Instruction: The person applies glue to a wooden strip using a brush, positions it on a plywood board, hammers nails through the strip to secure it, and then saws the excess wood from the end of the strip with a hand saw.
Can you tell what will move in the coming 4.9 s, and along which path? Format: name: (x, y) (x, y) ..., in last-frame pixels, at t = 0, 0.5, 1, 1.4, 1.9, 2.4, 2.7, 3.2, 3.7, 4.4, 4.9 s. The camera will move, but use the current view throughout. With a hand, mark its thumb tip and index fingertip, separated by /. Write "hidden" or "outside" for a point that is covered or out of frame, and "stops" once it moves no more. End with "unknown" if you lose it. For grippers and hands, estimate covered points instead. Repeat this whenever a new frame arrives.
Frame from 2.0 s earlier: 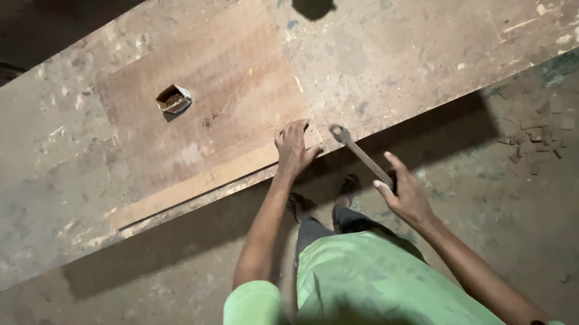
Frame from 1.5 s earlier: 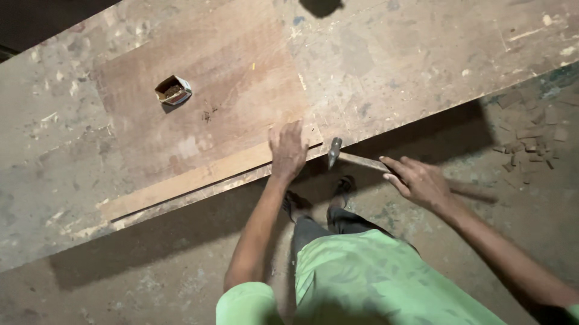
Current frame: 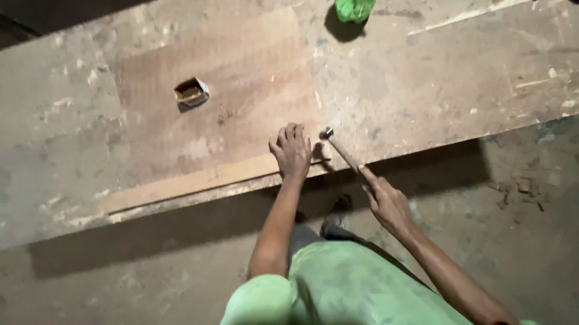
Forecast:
hammer with long wooden handle: (349, 159) (356, 160) (375, 169) (382, 165) (387, 179) (391, 176) (367, 173) (348, 185) (348, 182) (219, 199) (209, 208)
left hand: (310, 136)/(300, 123) (309, 135)/(301, 123) (309, 135)/(301, 124) (314, 139)/(315, 127) (324, 149)/(326, 148) (332, 164)/(334, 157) (254, 143)/(254, 142) (214, 122)/(209, 115) (214, 122)/(209, 117) (130, 205)/(132, 199) (128, 198)/(126, 193)
right hand: (373, 189)/(370, 167) (376, 190)/(370, 172) (376, 194)/(371, 174) (387, 200)/(392, 177) (393, 211)/(400, 192) (387, 200)/(397, 182) (363, 197)/(377, 182) (336, 202)/(353, 189) (338, 202)/(353, 188) (226, 229)/(233, 205) (213, 235)/(225, 216)

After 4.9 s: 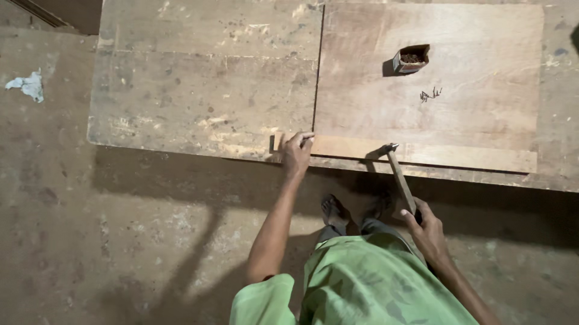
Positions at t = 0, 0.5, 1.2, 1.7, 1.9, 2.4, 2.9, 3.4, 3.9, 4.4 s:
hammer with long wooden handle: (402, 181) (369, 164) (354, 151) (391, 161) (342, 158) (350, 149) (383, 173) (482, 195) (494, 200) (472, 225)
left hand: (311, 140)/(311, 135) (318, 137)/(317, 134) (310, 137)/(306, 128) (305, 138)/(302, 131) (302, 141)/(302, 130) (304, 139)/(300, 130) (312, 137)/(307, 124) (426, 100)/(426, 93) (429, 95)/(427, 88) (413, 150)/(413, 147)
right hand: (403, 210)/(413, 196) (381, 197)/(385, 171) (370, 185)/(373, 162) (379, 188)/(376, 173) (374, 195)/(365, 170) (368, 187)/(367, 166) (402, 209)/(402, 182) (477, 227)/(492, 207) (494, 228)/(505, 212) (468, 256)/(482, 239)

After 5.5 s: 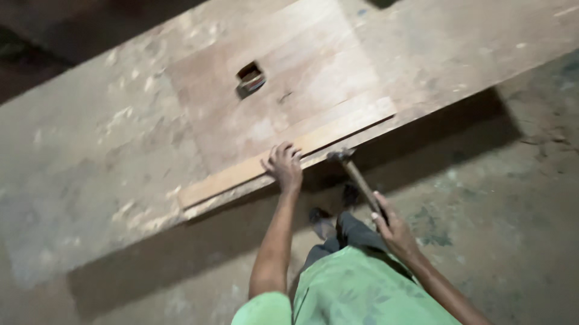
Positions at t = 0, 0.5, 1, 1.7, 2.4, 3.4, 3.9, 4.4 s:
hammer with long wooden handle: (360, 181) (338, 169) (326, 164) (323, 163) (372, 164) (360, 138) (360, 134) (372, 134)
left hand: (299, 154)/(298, 151) (299, 152)/(297, 149) (297, 151)/(293, 148) (289, 154)/(280, 141) (290, 154)/(281, 141) (273, 125)/(270, 118) (266, 103)/(268, 102) (275, 135)/(274, 128)
right hand: (374, 218)/(377, 195) (357, 201)/(355, 176) (347, 194)/(342, 170) (351, 192)/(342, 169) (364, 182)/(358, 175) (380, 169)/(374, 143) (378, 157)/(377, 135) (383, 164)/(386, 140)

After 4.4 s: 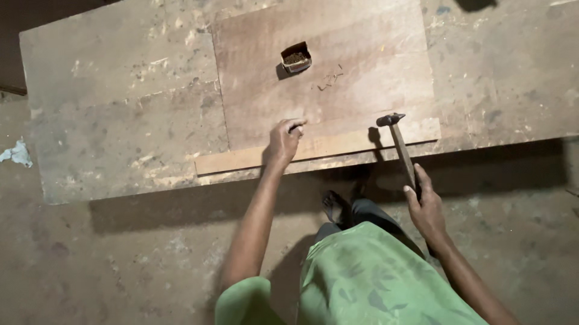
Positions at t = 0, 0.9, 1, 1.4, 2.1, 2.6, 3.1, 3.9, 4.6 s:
hammer with long wooden handle: (404, 156) (358, 160) (347, 161) (367, 161) (348, 152) (364, 159) (364, 160) (348, 163) (426, 206)
small metal nail: (301, 125) (319, 137) (317, 139) hidden hidden hidden hidden hidden hidden
small metal nail: hidden hidden hidden hidden hidden hidden hidden (282, 133) (372, 143)
left hand: (301, 129)/(303, 122) (319, 139)/(319, 136) (317, 140)/(317, 136) (311, 140)/(308, 126) (309, 140)/(300, 125) (308, 142)/(301, 127) (308, 91)/(307, 84) (280, 135)/(280, 130) (369, 143)/(368, 139)
right hand: (406, 190)/(417, 166) (368, 196)/(372, 171) (365, 196)/(364, 170) (371, 197)/(376, 175) (368, 192)/(366, 174) (377, 199)/(378, 176) (383, 196)/(382, 167) (373, 198)/(364, 174) (425, 239)/(439, 219)

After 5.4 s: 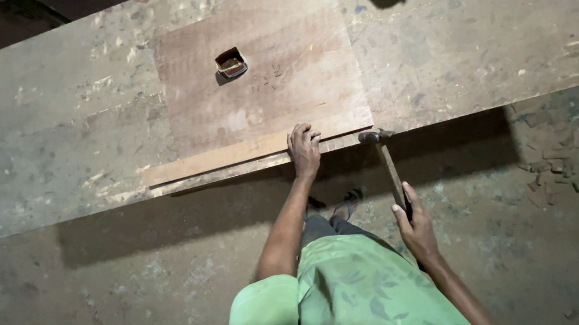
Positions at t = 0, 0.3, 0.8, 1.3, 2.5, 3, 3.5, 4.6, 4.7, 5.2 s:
hammer with long wooden handle: (393, 172) (370, 162) (351, 152) (349, 149) (353, 159) (343, 164) (322, 166) (227, 177) (223, 177) (237, 180)
small metal nail: hidden hidden hidden hidden hidden hidden (209, 167) (219, 158) (222, 157) hidden
left hand: (318, 138)/(317, 135) (318, 138)/(317, 134) (314, 142)/(312, 131) (298, 141)/(287, 128) (251, 109)/(249, 100) (241, 111)/(239, 104) (207, 168)/(206, 165) (218, 161)/(216, 154) (218, 159)/(214, 152) (212, 161)/(201, 148)
right hand: (395, 207)/(406, 184) (382, 198)/(388, 173) (376, 190)/(374, 165) (378, 184)/(376, 168) (357, 195)/(367, 173) (339, 190)/(354, 170) (320, 195)/(333, 173) (252, 211)/(241, 185) (248, 213)/(237, 191) (247, 208)/(239, 188)

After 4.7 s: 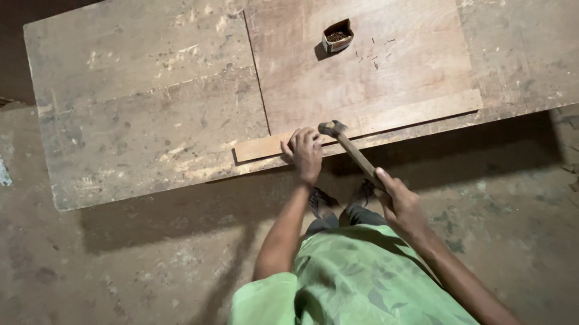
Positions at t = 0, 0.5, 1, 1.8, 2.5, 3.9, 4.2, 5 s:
hammer with long wooden handle: (357, 156) (374, 160) (381, 175) (447, 149) (511, 137) (477, 137) (486, 129) (540, 161)
small metal nail: hidden hidden hidden hidden (397, 96) (436, 117) hidden hidden
left hand: (318, 141)/(314, 134) (312, 143)/(303, 128) (311, 142)/(302, 127) (374, 100)/(375, 93) (395, 100)/(396, 95) (433, 120)/(435, 116) (414, 114)/(412, 101) (414, 118)/(413, 105)
right hand: (380, 195)/(380, 170) (380, 189)/(380, 168) (383, 188)/(383, 177) (449, 185)/(462, 164) (507, 162)/(524, 144) (488, 174)/(495, 151) (494, 174)/(503, 151) (502, 184)/(514, 162)

